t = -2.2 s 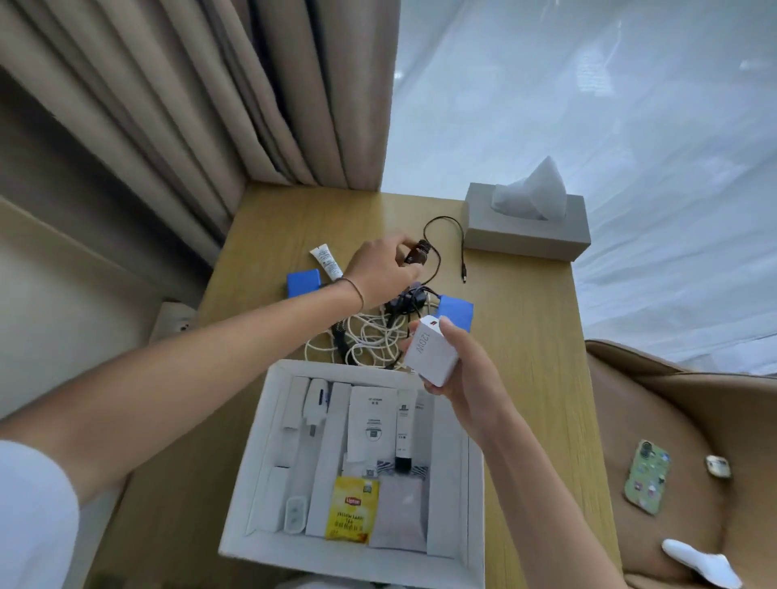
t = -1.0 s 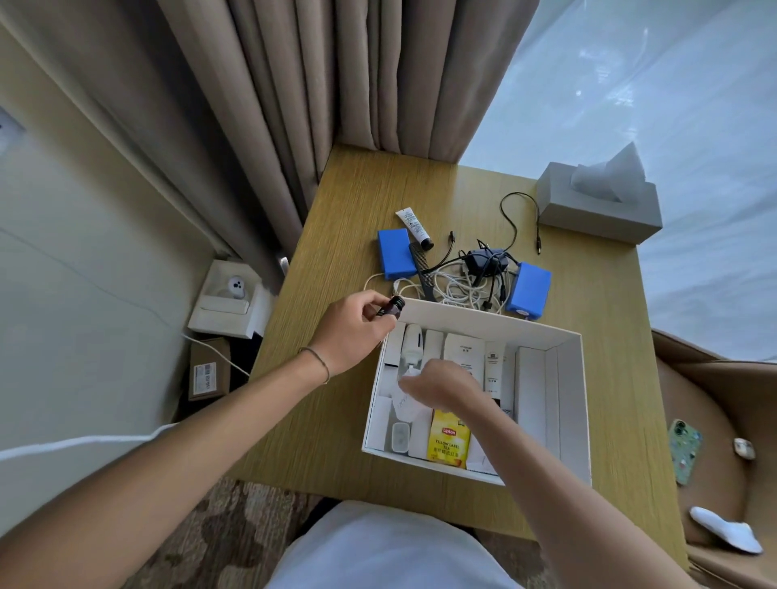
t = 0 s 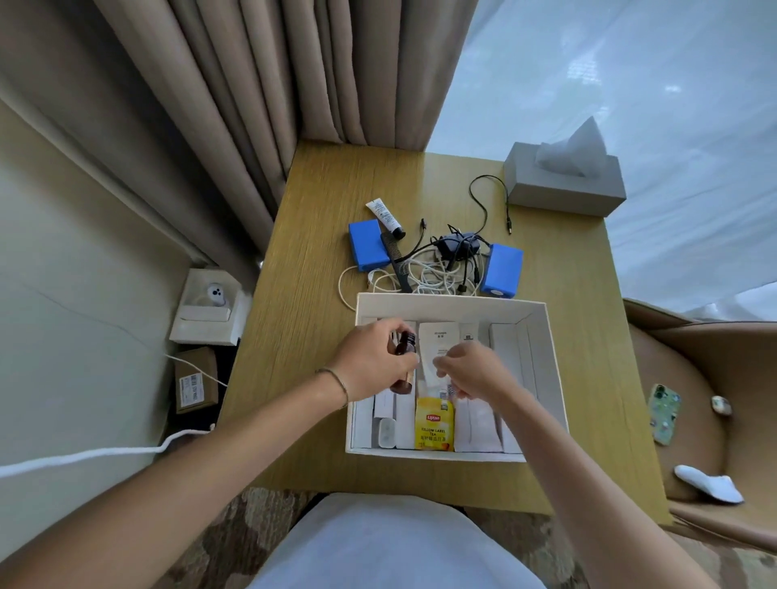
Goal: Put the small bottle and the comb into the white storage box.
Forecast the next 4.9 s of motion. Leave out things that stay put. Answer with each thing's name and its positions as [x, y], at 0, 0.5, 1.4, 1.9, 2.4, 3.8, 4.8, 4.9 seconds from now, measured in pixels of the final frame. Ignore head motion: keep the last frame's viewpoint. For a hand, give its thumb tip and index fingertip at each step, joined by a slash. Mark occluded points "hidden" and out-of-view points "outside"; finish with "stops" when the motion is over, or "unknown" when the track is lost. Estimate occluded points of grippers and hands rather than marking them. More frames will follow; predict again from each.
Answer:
small brown bottle: [402, 364] [460, 385] [493, 360] stops
black comb: [397, 264] [397, 264] [397, 264] [397, 264] [401, 276] [468, 298] [448, 373] [448, 374]
white tube with black cap: [385, 217] [385, 217] [385, 217] [385, 217] [385, 217] [411, 196] [425, 319] [420, 338]
left hand: [415, 352]/[415, 333] [472, 370]/[466, 360] [470, 340]/[481, 333] [409, 264]/[421, 254] [360, 250]/[369, 240] [402, 201]/[409, 193] [436, 303]/[441, 291] [432, 329]/[438, 320]
right hand: [437, 360]/[440, 377] [503, 349]/[498, 357] [524, 327]/[511, 330] [443, 260]/[431, 263] [395, 249]/[399, 245] [470, 264]/[463, 269] [459, 366]/[465, 378] [460, 367]/[466, 380]

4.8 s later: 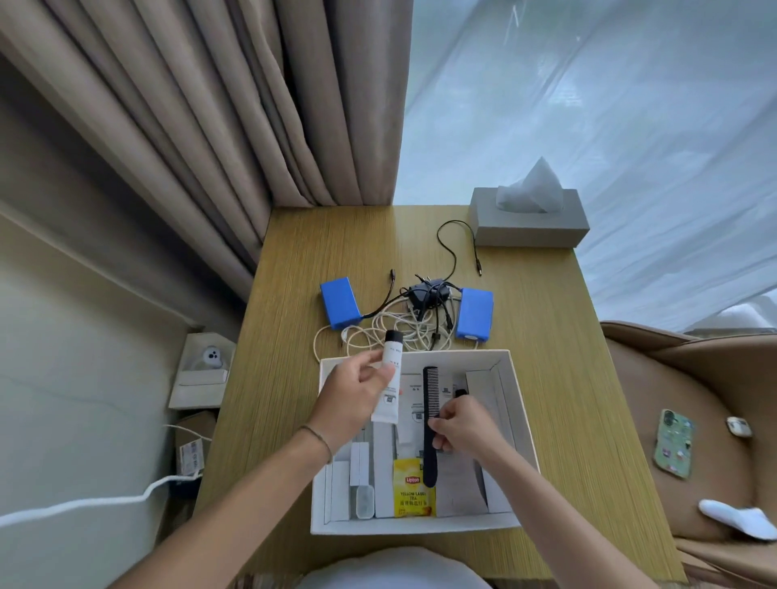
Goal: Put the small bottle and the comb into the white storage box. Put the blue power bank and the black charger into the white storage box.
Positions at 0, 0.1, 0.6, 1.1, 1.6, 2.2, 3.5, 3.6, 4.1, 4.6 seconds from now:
white tube with black cap: [388, 379] [388, 399] [405, 426] [417, 414] [401, 424] stops
blue power bank: [340, 302] [340, 302] [340, 302] [340, 302] [340, 302] [343, 293] [426, 402] [425, 430] [461, 487] [479, 490]
left hand: [391, 366]/[396, 353] [391, 391]/[398, 381] [413, 425]/[404, 413] [416, 416]/[414, 398] [419, 312]/[426, 307] [392, 297]/[383, 310] [389, 281]/[391, 321] [383, 306]/[384, 344] [394, 396]/[398, 416] [412, 399]/[421, 418]
right hand: [433, 422]/[438, 435] [435, 422]/[441, 436] [446, 411]/[451, 430] [463, 392]/[463, 410] [478, 306]/[472, 306] [475, 313]/[466, 315] [430, 371]/[414, 368] [432, 406]/[421, 400] [459, 470]/[457, 451] [480, 475]/[476, 454]

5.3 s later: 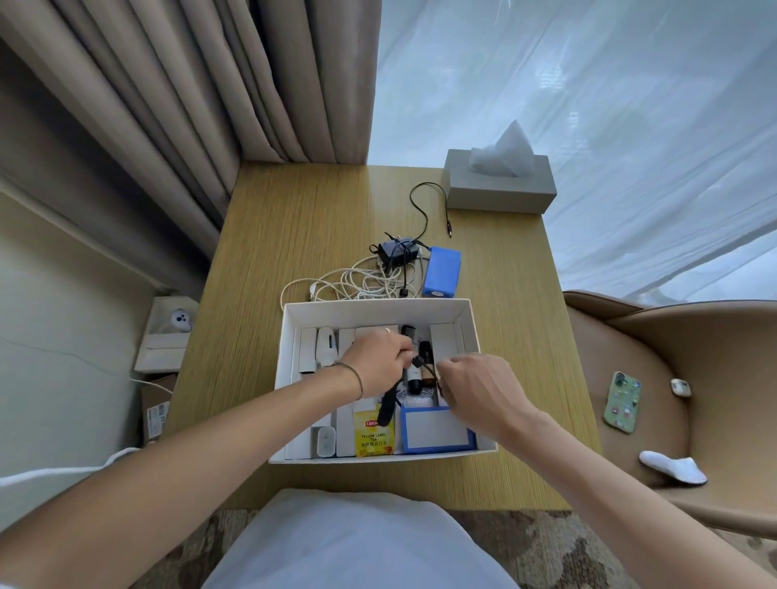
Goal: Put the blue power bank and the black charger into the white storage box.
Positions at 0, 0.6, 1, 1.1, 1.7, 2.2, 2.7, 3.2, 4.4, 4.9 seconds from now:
blue power bank: [442, 271] [442, 271] [442, 271] [442, 271] [438, 274] [450, 245] [451, 223] [424, 295] [349, 385] [317, 421]
left hand: [409, 348]/[407, 363] [430, 370]/[448, 364] [427, 358]/[452, 347] [425, 342]/[449, 336] [386, 262]/[406, 265] [388, 239]/[395, 212] [399, 191]/[405, 214] [348, 248]/[356, 263] [326, 315]/[335, 329] [343, 348]/[352, 360]
right hand: [450, 376]/[455, 388] [451, 345]/[452, 357] [458, 299]/[457, 307] [462, 280]/[458, 281] [426, 263]/[455, 243] [435, 236]/[461, 217] [432, 205]/[454, 175] [402, 306]/[417, 259] [330, 388]/[321, 361] [312, 414]/[322, 393]

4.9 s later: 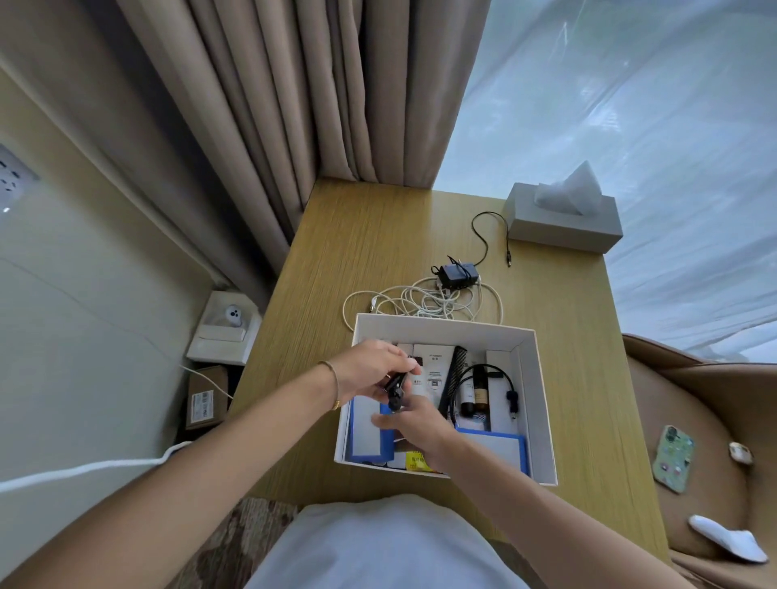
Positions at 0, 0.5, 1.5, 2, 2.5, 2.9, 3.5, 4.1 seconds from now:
blue power bank: [370, 429] [369, 440] [364, 413] [366, 421] stops
black charger with cord: [458, 276] [458, 276] [458, 276] [458, 276] [457, 274] [461, 272] [473, 227] [418, 220]
left hand: [414, 361]/[421, 374] [435, 408]/[432, 405] [431, 417]/[421, 419] [452, 298]/[454, 303] [453, 277]/[446, 257] [467, 279]/[456, 266] [481, 224]/[476, 228] [425, 219]/[414, 220]
right hand: [372, 421]/[380, 402] [446, 400]/[431, 396] [468, 377]/[451, 376] [507, 292]/[492, 285] [513, 275]/[502, 270] [520, 280]/[509, 276] [491, 250]/[495, 216] [455, 232]/[454, 245]

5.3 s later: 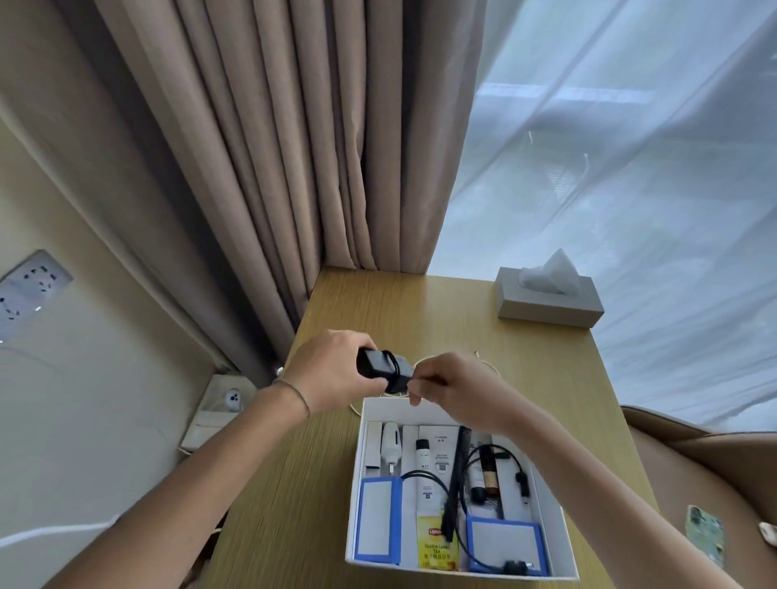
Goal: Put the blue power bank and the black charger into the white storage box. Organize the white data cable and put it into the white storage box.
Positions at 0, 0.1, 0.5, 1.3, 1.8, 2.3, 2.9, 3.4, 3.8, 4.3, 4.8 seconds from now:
black charger with cord: [385, 368] [392, 392] [418, 398] [394, 353] [439, 396] [392, 377] [431, 450] [442, 496] [435, 541] [429, 530] [429, 530]
left hand: [387, 382]/[377, 365] [389, 405]/[386, 386] [400, 412]/[418, 380] [392, 370]/[388, 340] [423, 414]/[437, 370] [392, 394]/[384, 366] [417, 464]/[436, 423] [370, 434]/[387, 404] [366, 438]/[381, 416] [367, 413]/[381, 402] [429, 361]/[440, 361]
right hand: [410, 380]/[412, 404] [415, 378]/[418, 395] [413, 359]/[422, 378] [432, 369]/[427, 388] [437, 358]/[441, 370] [423, 404]/[425, 423] [429, 425]/[425, 413] [440, 479]/[436, 472] [425, 530]/[430, 516] [433, 470]/[426, 476] [477, 363]/[470, 364]

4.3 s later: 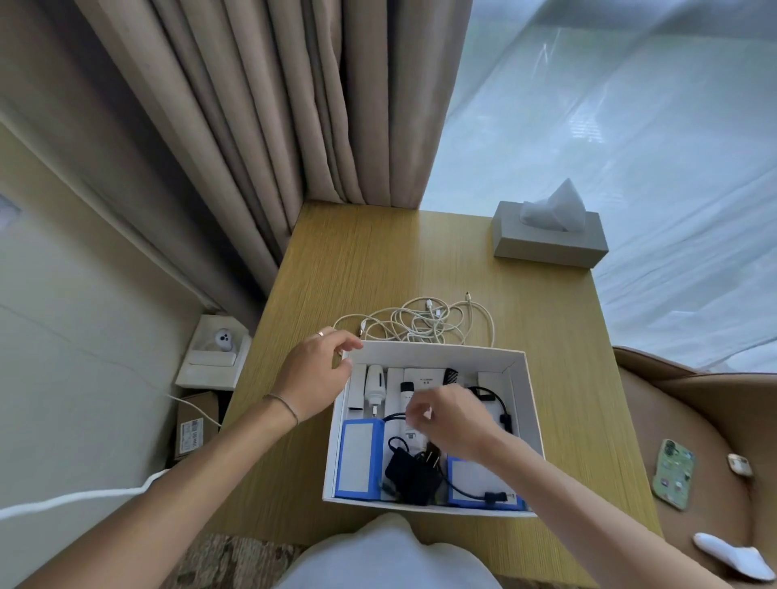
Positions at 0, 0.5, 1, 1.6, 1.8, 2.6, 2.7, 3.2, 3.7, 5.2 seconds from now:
white data cable: [426, 322] [426, 322] [450, 323] [469, 302] [480, 294] [364, 210] [330, 227] [355, 241] [281, 203] [304, 218]
left hand: [347, 357]/[361, 346] [415, 302]/[427, 302] [430, 333]/[436, 338] [472, 298]/[460, 301] [484, 293]/[463, 295] [282, 126]/[302, 146] [268, 144]/[271, 160] [386, 242]/[354, 262] [245, 152]/[290, 165] [286, 164]/[319, 185]
right hand: [416, 412]/[408, 418] [467, 304]/[460, 306] [486, 315]/[477, 316] [516, 296]/[507, 294] [514, 277]/[510, 264] [439, 287]/[437, 300] [436, 279]/[432, 292] [369, 219]/[387, 250] [412, 283]/[404, 298] [391, 307]/[394, 329]

